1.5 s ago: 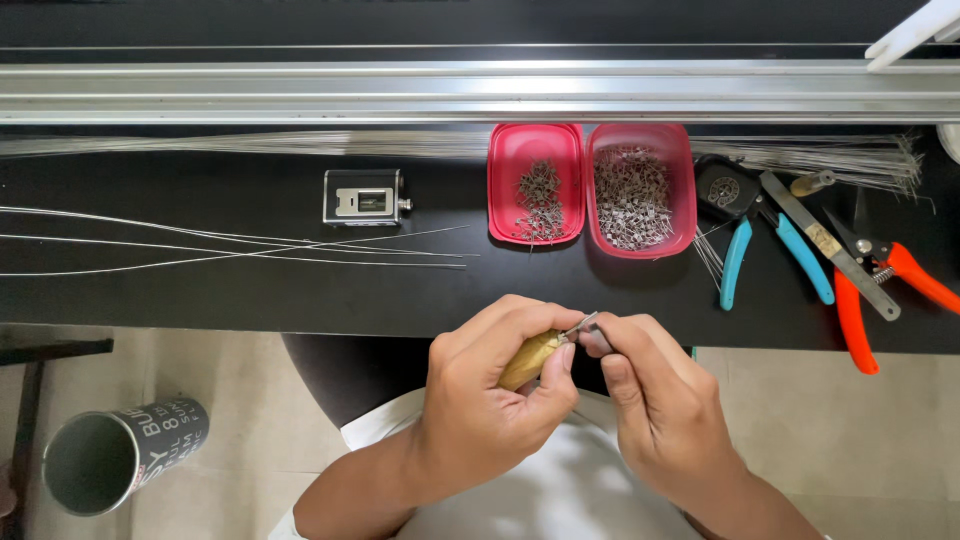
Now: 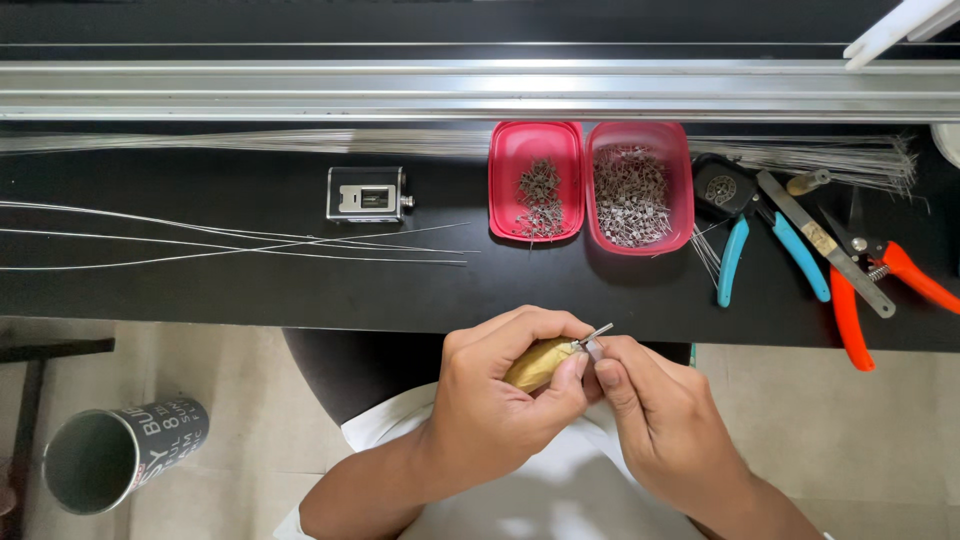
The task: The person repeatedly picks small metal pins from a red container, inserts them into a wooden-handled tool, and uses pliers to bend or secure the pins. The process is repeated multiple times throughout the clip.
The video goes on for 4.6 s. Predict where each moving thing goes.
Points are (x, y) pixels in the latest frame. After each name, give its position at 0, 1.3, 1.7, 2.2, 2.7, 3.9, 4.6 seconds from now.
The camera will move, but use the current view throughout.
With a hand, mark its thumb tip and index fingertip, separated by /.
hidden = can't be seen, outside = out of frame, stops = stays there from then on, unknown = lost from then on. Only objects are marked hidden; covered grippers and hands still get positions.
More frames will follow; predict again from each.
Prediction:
wooden-handled tool: (543, 360) (541, 378) (547, 388) (538, 274) (500, 161) (470, 175) (484, 256)
dark-handled flat-nose pliers: (595, 353) (699, 402) (697, 396) (692, 320) (681, 374) (652, 348) (591, 246)
small metal pin: (583, 343) (603, 386) (608, 395) (576, 266) hidden hidden hidden
left hand: (574, 356)/(585, 339) (573, 391)/(595, 379) (581, 397)/(602, 379) (559, 282)/(575, 265) (493, 192)/(495, 191) (496, 167)/(493, 181) (517, 235)/(524, 234)
right hand: (609, 366)/(592, 383) (614, 403)/(622, 366) (624, 389)/(627, 380) (634, 331)/(649, 276) (650, 389)/(640, 341) (639, 361)/(610, 325) (542, 237)/(547, 226)

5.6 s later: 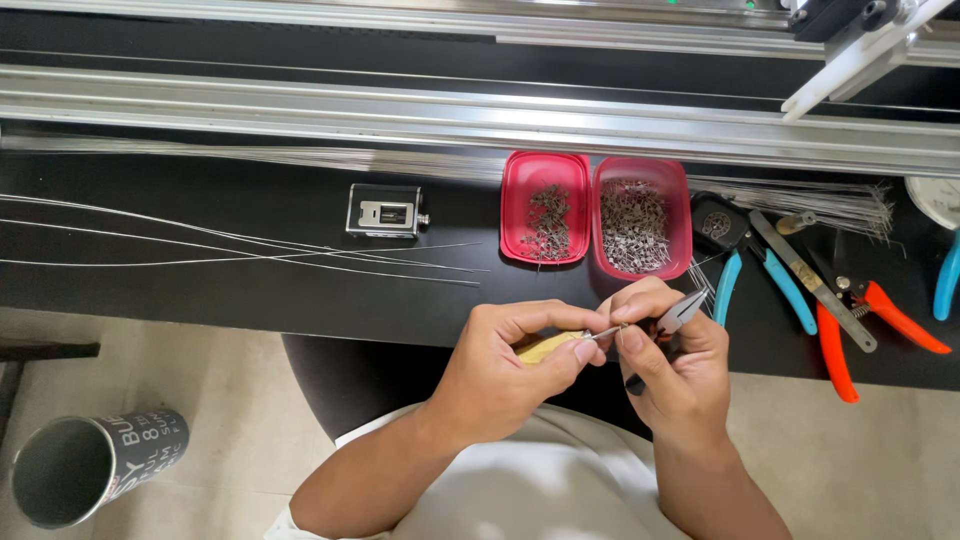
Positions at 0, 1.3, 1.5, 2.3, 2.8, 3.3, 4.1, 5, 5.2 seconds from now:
wooden-handled tool: (552, 347) (551, 361) (552, 360) (537, 362) (540, 362) (538, 352) (568, 285) (503, 223) (516, 259)
dark-handled flat-nose pliers: (666, 327) (610, 356) (596, 358) (595, 360) (601, 353) (590, 349) (652, 352) (643, 362) (660, 341)
small metal pin: (619, 327) (586, 332) (581, 337) (583, 343) (589, 343) (579, 331) (607, 279) hidden hidden
left hand: (589, 343)/(610, 325) (564, 351)/(576, 327) (565, 351)/(573, 329) (568, 358)/(584, 344) (573, 357)/(587, 344) (570, 341)/(580, 326) (596, 279)/(605, 274) (519, 225)/(517, 226) (544, 248)/(546, 248)
right hand: (625, 328)/(621, 316) (617, 370)/(594, 345) (604, 372)/(580, 348) (605, 371)/(581, 373) (614, 366)/(596, 369) (605, 362)/(588, 376) (658, 357)/(633, 366) (626, 366)/(621, 377) (618, 328)/(621, 331)

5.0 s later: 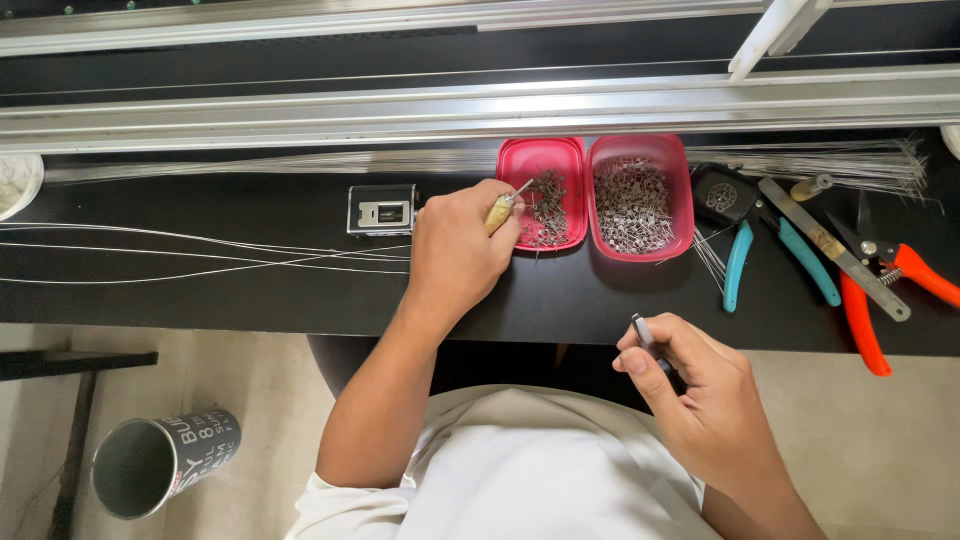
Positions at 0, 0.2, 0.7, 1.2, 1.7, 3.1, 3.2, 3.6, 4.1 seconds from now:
wooden-handled tool: (499, 212) (509, 247) (551, 343) (555, 341) (554, 347) (552, 353) (547, 350) (551, 353) (544, 336)
dark-handled flat-nose pliers: (650, 343) (664, 321) (691, 324) (668, 318) (614, 327) (605, 338) (603, 339) (603, 338) (605, 330)
small metal pin: hidden hidden (634, 307) (617, 315) (599, 309) (593, 324) (591, 326) (597, 331) (592, 320)
left hand: (516, 212)/(514, 214) (537, 234)/(539, 234) (592, 335)/(609, 301) (591, 333)/(612, 315) (579, 332)/(588, 306) (571, 342)/(585, 320) (573, 341)/(590, 325) (579, 350)/(592, 325) (574, 334)/(591, 324)
right hand: (631, 349)/(628, 361) (619, 311)/(624, 314) (642, 314)/(636, 305) (621, 319)/(622, 298) (624, 349)/(609, 310) (618, 357)/(599, 339) (616, 353)/(598, 345) (616, 352)/(608, 373) (622, 343)/(599, 355)

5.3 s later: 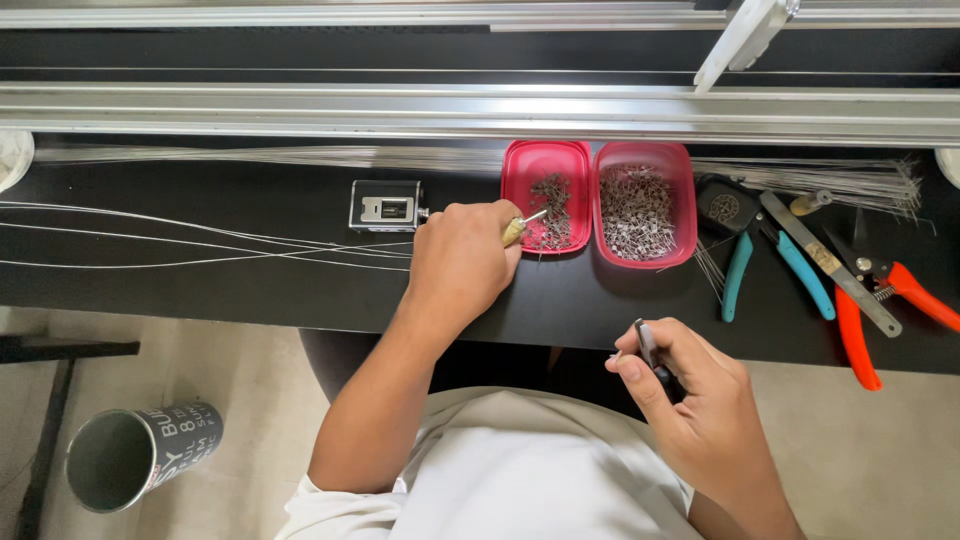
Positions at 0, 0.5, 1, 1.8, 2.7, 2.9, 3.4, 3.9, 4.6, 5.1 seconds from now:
wooden-handled tool: (513, 229) (507, 244) (544, 341) (542, 348) (542, 344) (542, 350) (542, 355) (545, 349) (506, 211) (534, 201)
dark-handled flat-nose pliers: (653, 357) (667, 321) (691, 327) (607, 336) (611, 340) (605, 346) (597, 346) (602, 340) (670, 339) (660, 339)
small metal pin: hidden hidden (626, 309) (590, 323) (587, 318) (583, 325) (587, 334) (589, 329) hidden hidden
left hand: (512, 241)/(504, 242) (545, 237)/(549, 239) (587, 339)/(601, 305) (569, 338)/(585, 317) (564, 337)/(578, 315) (566, 339)/(581, 321) (573, 349)/(584, 330) (574, 349)/(587, 330) (519, 225)/(517, 199) (519, 219)/(512, 218)
right hand: (629, 358)/(627, 362) (617, 314)/(618, 304) (640, 319)/(640, 311) (618, 354)/(597, 327) (618, 358)/(594, 341) (611, 362)/(588, 332) (610, 358)/(594, 360) (613, 350)/(590, 365) (650, 366)/(638, 308) (643, 367)/(626, 309)

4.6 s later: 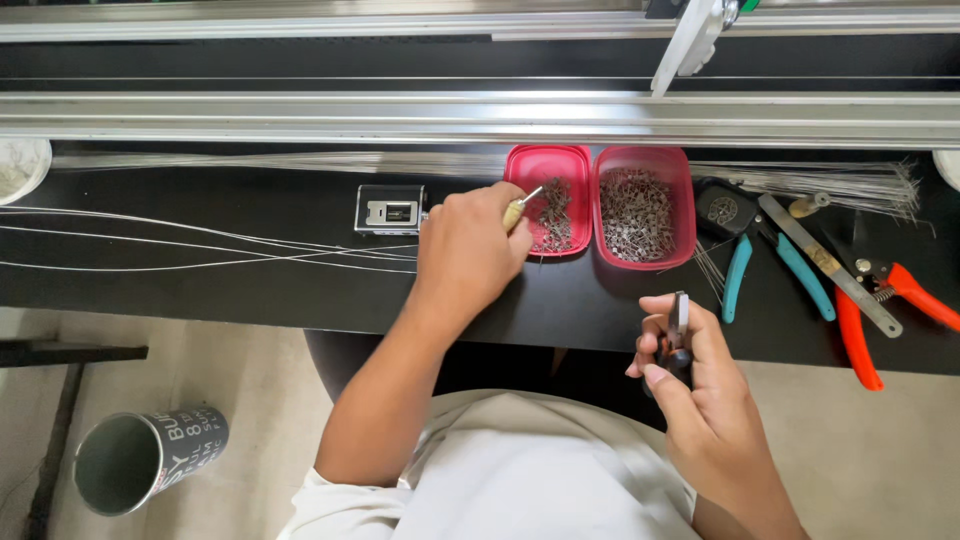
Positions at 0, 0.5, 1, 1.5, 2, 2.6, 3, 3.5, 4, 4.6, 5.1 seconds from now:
wooden-handled tool: (513, 212) (541, 201) (510, 242) (557, 345) (554, 346) (549, 350) (551, 351) (549, 352) (540, 352) (542, 361) (544, 345)
dark-handled flat-nose pliers: (677, 339) (666, 339) (666, 314) (698, 322) (671, 327) (623, 332) (612, 336) (620, 344) (593, 345) (604, 356) (630, 360)
small metal pin: hidden hidden hidden (631, 312) (620, 323) (600, 317) (593, 329) (585, 328) (584, 329) (593, 341) (593, 333)
left hand: (526, 225)/(524, 199) (526, 219)/(519, 218) (556, 246)/(553, 253) (596, 342)/(619, 308) (588, 343)/(608, 323) (574, 336)/(588, 314) (575, 344)/(588, 322) (566, 339)/(578, 322) (568, 347)/(585, 336) (574, 356)/(589, 343) (578, 349)/(595, 337)
right hand: (656, 366)/(644, 308) (650, 367)/(632, 308) (617, 314)/(618, 291) (650, 312)/(643, 307) (628, 327)/(621, 317) (630, 355)/(608, 310) (617, 357)/(599, 329) (626, 359)/(597, 338) (606, 362)/(589, 349) (612, 371)/(588, 375) (646, 355)/(604, 364)

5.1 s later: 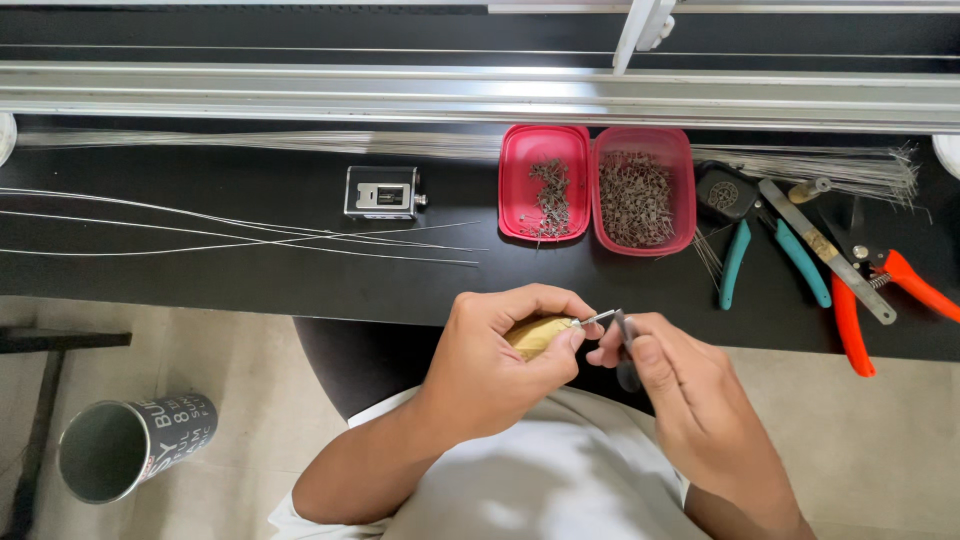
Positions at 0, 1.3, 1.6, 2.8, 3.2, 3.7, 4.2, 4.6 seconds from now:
wooden-handled tool: (540, 333) (580, 297) (580, 300) (585, 327) (588, 327) (588, 323) (543, 235) (501, 219)
dark-handled flat-nose pliers: (626, 348) (778, 277) (776, 273) (641, 346) (642, 346) (639, 344) (793, 304) (769, 280)
teal-handled wire cutters: (765, 241) (765, 241) (764, 234) (650, 339) (651, 339) (646, 337) (767, 279) (733, 263)
small metal pin: (590, 321) (597, 277) (598, 280) (602, 305) (603, 306) (604, 304) hidden hidden
left hand: (574, 337)/(592, 325) (584, 292)/(590, 275) (583, 296)/(589, 284) (590, 337)/(584, 313) (592, 337)/(587, 315) (594, 331)/(589, 312) (565, 227)/(581, 164) (497, 224)/(492, 230)
right hand: (642, 342)/(599, 352) (715, 286)/(785, 250) (705, 289)/(788, 240) (643, 362)/(619, 320) (642, 361)/(617, 322) (641, 361)/(619, 322) (736, 293)/(792, 273) (699, 281)/(773, 265)

